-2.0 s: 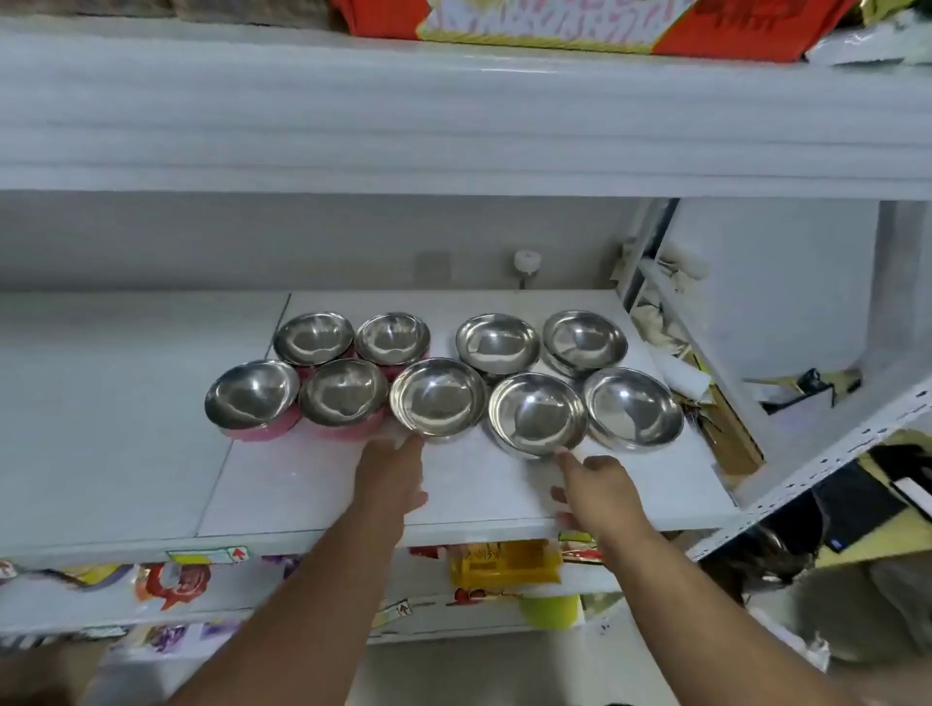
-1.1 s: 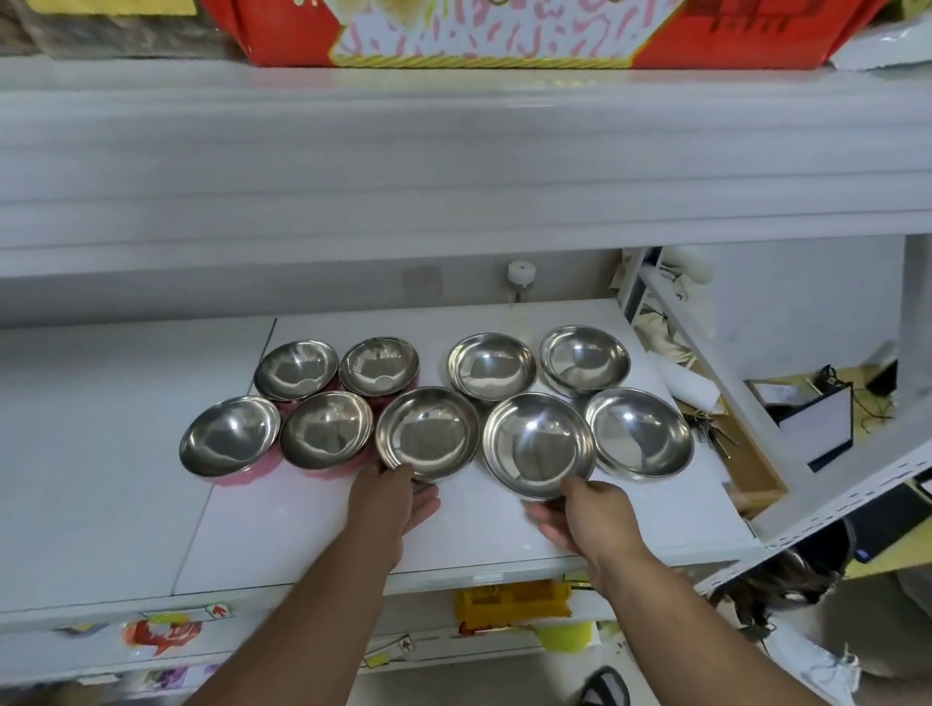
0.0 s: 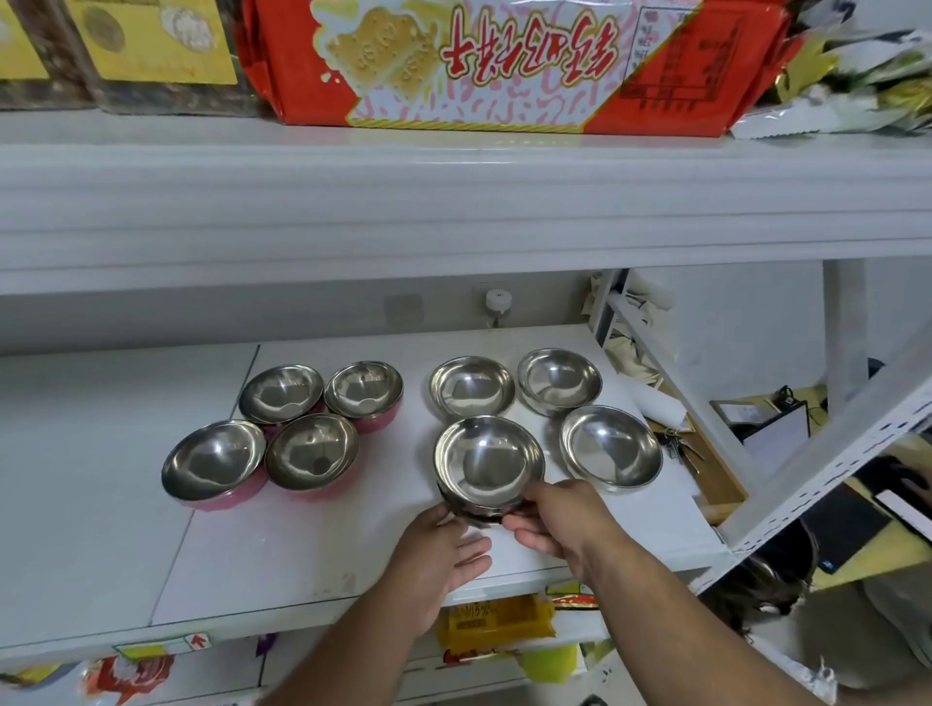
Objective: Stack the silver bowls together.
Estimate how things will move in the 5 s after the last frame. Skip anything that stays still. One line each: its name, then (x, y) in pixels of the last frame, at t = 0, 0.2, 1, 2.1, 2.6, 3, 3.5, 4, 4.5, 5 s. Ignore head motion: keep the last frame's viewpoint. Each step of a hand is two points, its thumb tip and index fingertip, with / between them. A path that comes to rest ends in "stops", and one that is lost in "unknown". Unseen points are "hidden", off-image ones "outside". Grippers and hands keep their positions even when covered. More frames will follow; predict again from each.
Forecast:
silver steel bowl: (489, 463) (489, 465) (489, 500) stops
silver steel bowl: (472, 389) (472, 389) (474, 386) (467, 417) (484, 459) (489, 496) stops
silver steel bowl: (610, 447) (610, 447) (609, 446) (606, 402) (546, 408) (497, 431) (490, 463) stops
silver steel bowl: (558, 380) (558, 380) (558, 380) (558, 380) (558, 380) (558, 380) (558, 380) (558, 380) (579, 374) (552, 343)
left hand: (469, 525)/(465, 503) (454, 529)/(451, 507) (452, 405)/(449, 418) (418, 433)/(424, 426) (445, 460)/(445, 473) (438, 470)/(439, 479) (424, 399)/(433, 394) (528, 339)/(532, 361) (542, 358)/(544, 371) (498, 328)/(511, 336)
right hand: (520, 487)/(511, 503) (538, 488)/(533, 503) (617, 470)/(601, 484) (634, 447)/(615, 449) (584, 449)/(568, 453) (532, 458)/(529, 470) (589, 424)/(583, 445) (621, 387)/(609, 395) (610, 369)/(592, 382) (599, 343)/(585, 359)

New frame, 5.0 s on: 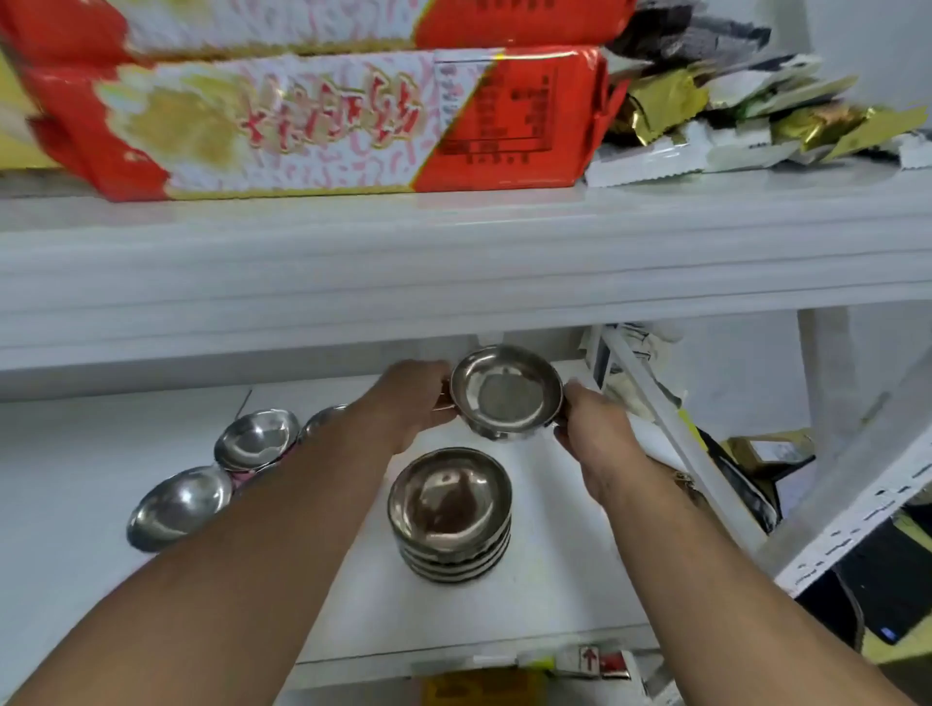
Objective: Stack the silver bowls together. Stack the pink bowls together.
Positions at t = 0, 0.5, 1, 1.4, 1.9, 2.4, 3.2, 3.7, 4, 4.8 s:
silver steel bowl: (454, 575) (454, 575) (454, 575) (458, 573) (490, 546) stops
silver steel bowl: (453, 565) (453, 565) (453, 565) (456, 564) (492, 536) stops
silver steel bowl: (453, 553) (453, 553) (453, 553) (457, 553) (492, 526) stops
silver steel bowl: (450, 502) (450, 502) (450, 502) (459, 542) (492, 515) stops
silver steel bowl: (505, 390) (418, 476) (439, 498) (447, 492) (490, 470) stops
pink steel-lined bowl: (178, 508) (178, 508) (178, 508) (178, 508) (178, 508) (178, 508) (178, 514) (187, 513) (207, 526) (246, 562)
pink steel-lined bowl: (256, 475) (256, 475) (256, 475) (256, 475) (256, 475) (256, 475) (266, 504) (290, 502) (317, 487) (281, 511)
left hand: (455, 373)/(468, 381) (370, 450)/(386, 458) (364, 502)/(367, 510) (403, 530)/(421, 523) (430, 521)/(448, 529) (287, 574)/(297, 566) (136, 537)/(153, 537) (143, 537)/(163, 528) (160, 547)/(180, 539) (190, 546)/(206, 543)
right hand: (566, 387)/(550, 404) (514, 439)/(485, 477) (520, 494)/(516, 495) (506, 509)/(477, 524) (557, 502)/(540, 517) (382, 542)/(368, 567) (285, 522)/(261, 539) (286, 530)/(275, 551) (307, 523)/(295, 540) (280, 513)/(282, 542)

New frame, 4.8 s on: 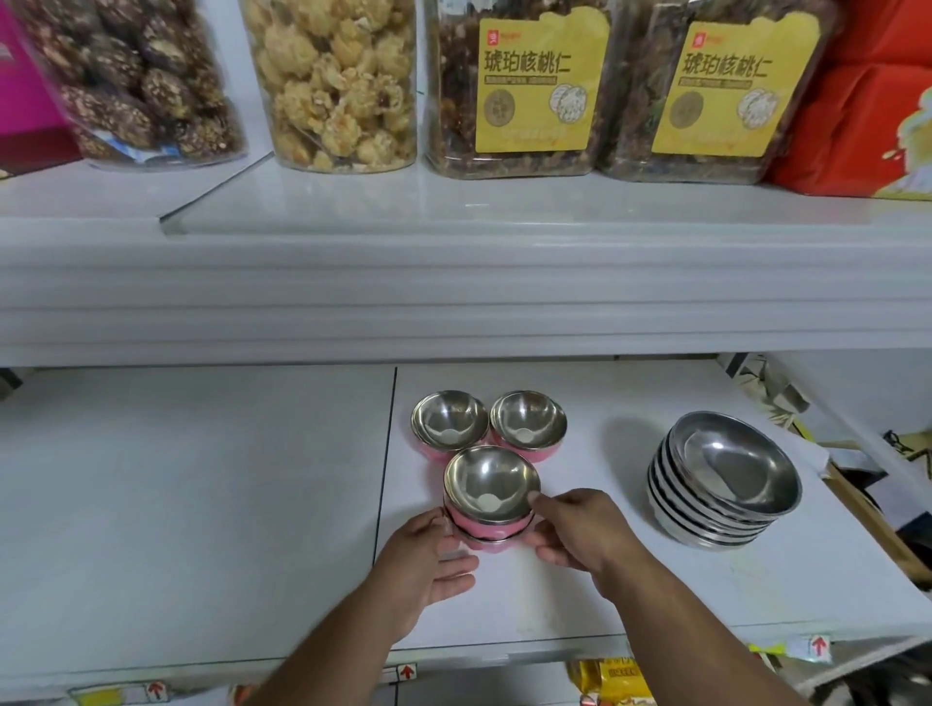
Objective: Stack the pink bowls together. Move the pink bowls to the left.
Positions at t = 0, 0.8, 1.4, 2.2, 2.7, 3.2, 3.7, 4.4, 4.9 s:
pink steel-lined bowl: (489, 540) (488, 540) (488, 540) (488, 540) (488, 540) (488, 542) (459, 531) (321, 526) (328, 526)
pink steel-lined bowl: (491, 492) (488, 505) (488, 505) (488, 505) (488, 505) (494, 519) (460, 514) (338, 510) (343, 507)
pink steel-lined bowl: (449, 424) (450, 423) (425, 409) (496, 472) (489, 506) (493, 501) (461, 492) (316, 490) (325, 486)
pink steel-lined bowl: (527, 424) (528, 422) (555, 403) (556, 412) (496, 451) (500, 450) (461, 440) (325, 436) (334, 434)
left hand: (442, 522)/(453, 520) (434, 437)/(441, 443) (392, 417)/(398, 424) (465, 460)/(459, 488) (418, 471)/(426, 488) (439, 480)/(459, 477) (410, 482)/(432, 480) (274, 469)/(298, 467) (273, 488)/(293, 478)
right hand: (535, 494)/(535, 522) (537, 451)/(535, 461) (570, 420)/(554, 428) (591, 437)/(571, 453) (530, 449)/(530, 481) (549, 465)/(528, 478) (501, 456)/(475, 470) (370, 454)/(337, 467) (370, 477)/(349, 500)

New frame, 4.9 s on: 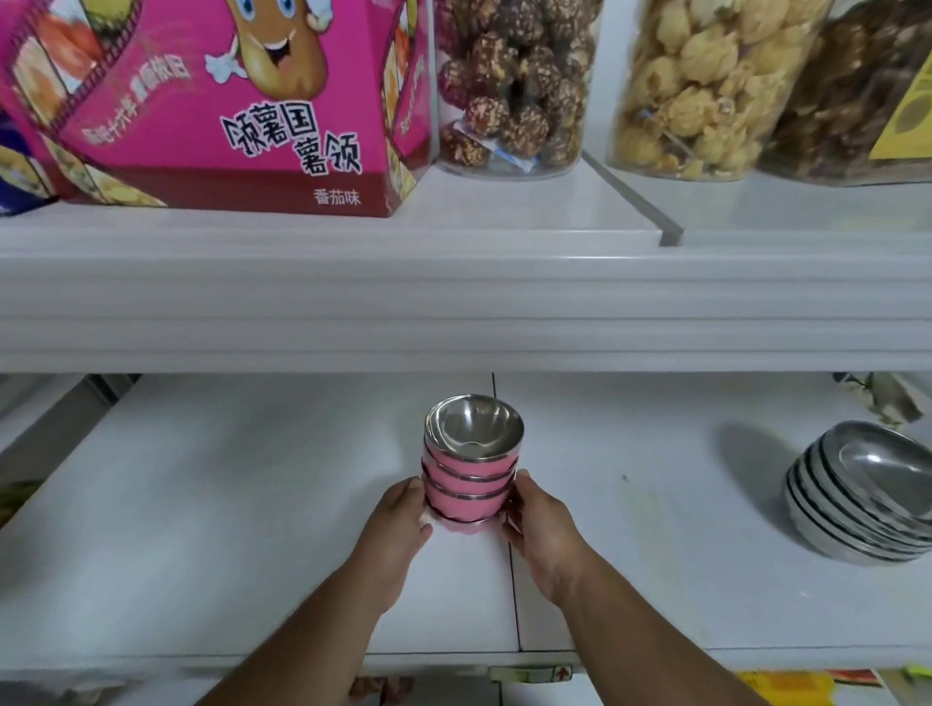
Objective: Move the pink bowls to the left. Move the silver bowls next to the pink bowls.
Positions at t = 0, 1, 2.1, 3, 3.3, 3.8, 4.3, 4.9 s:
silver steel bowl: (848, 549) (848, 549) (848, 549) (848, 549) (848, 549) (851, 556) (799, 569) (670, 614)
silver steel bowl: (856, 537) (856, 537) (856, 537) (856, 537) (856, 537) (856, 547) (805, 559) (673, 605)
silver steel bowl: (865, 524) (865, 524) (865, 524) (865, 524) (865, 524) (864, 538) (810, 550) (677, 596)
silver steel bowl: (874, 511) (874, 511) (874, 511) (874, 511) (874, 511) (874, 529) (821, 542) (685, 589)
silver steel bowl: (890, 473) (890, 473) (890, 473) (890, 473) (890, 473) (881, 477) (825, 488) (682, 526)
pink steel-lined bowl: (466, 524) (452, 462) (450, 451) stops
pink steel-lined bowl: (467, 505) (453, 443) (452, 432) stops
pink steel-lined bowl: (469, 485) (453, 420) (454, 411) stops
pink steel-lined bowl: (473, 434) (454, 400) (456, 377) stops
left hand: (424, 486)/(435, 476) (423, 453)/(439, 450) (574, 563)/(545, 513) (848, 664)/(786, 591) (853, 551)/(796, 528) (857, 473)/(834, 475) (793, 497)/(786, 494) (633, 550)/(614, 533)
right hand: (518, 478)/(492, 499) (487, 447)/(478, 453) (613, 542)/(610, 496) (923, 666)/(899, 610) outside outside/(882, 490) (889, 478)/(818, 493) (752, 507)/(695, 530)

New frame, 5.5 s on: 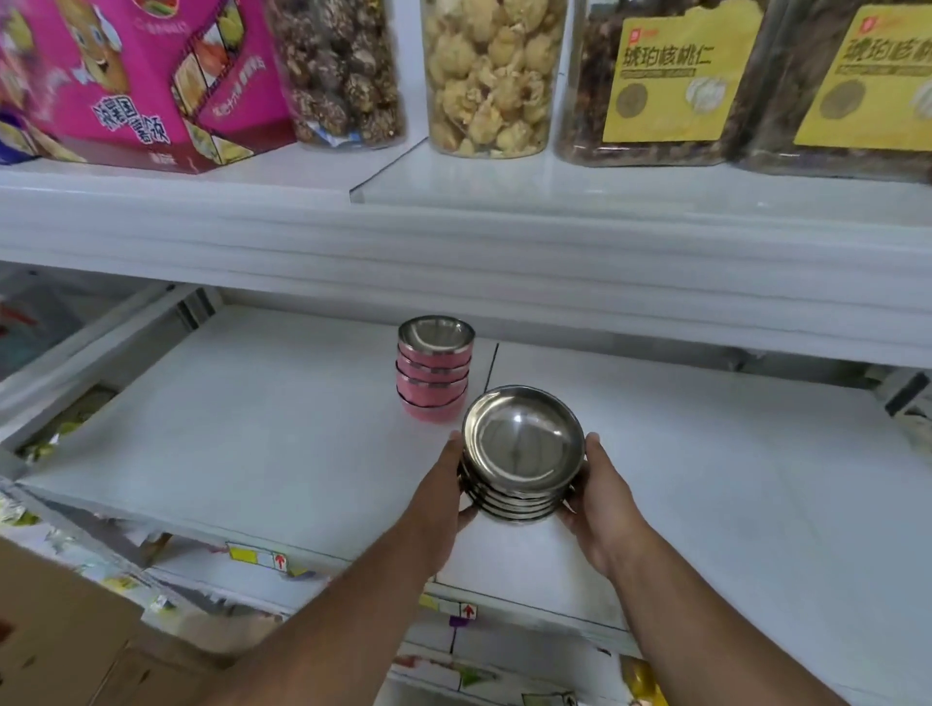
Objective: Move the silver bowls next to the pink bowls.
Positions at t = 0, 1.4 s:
silver steel bowl: (513, 517) (501, 489)
silver steel bowl: (514, 508) (502, 482)
silver steel bowl: (515, 499) (503, 474)
silver steel bowl: (518, 491) (503, 466)
silver steel bowl: (523, 440) (510, 418)
left hand: (462, 433)/(480, 439) (463, 485)/(484, 450)
right hand: (586, 437)/(541, 449) (552, 481)/(536, 469)

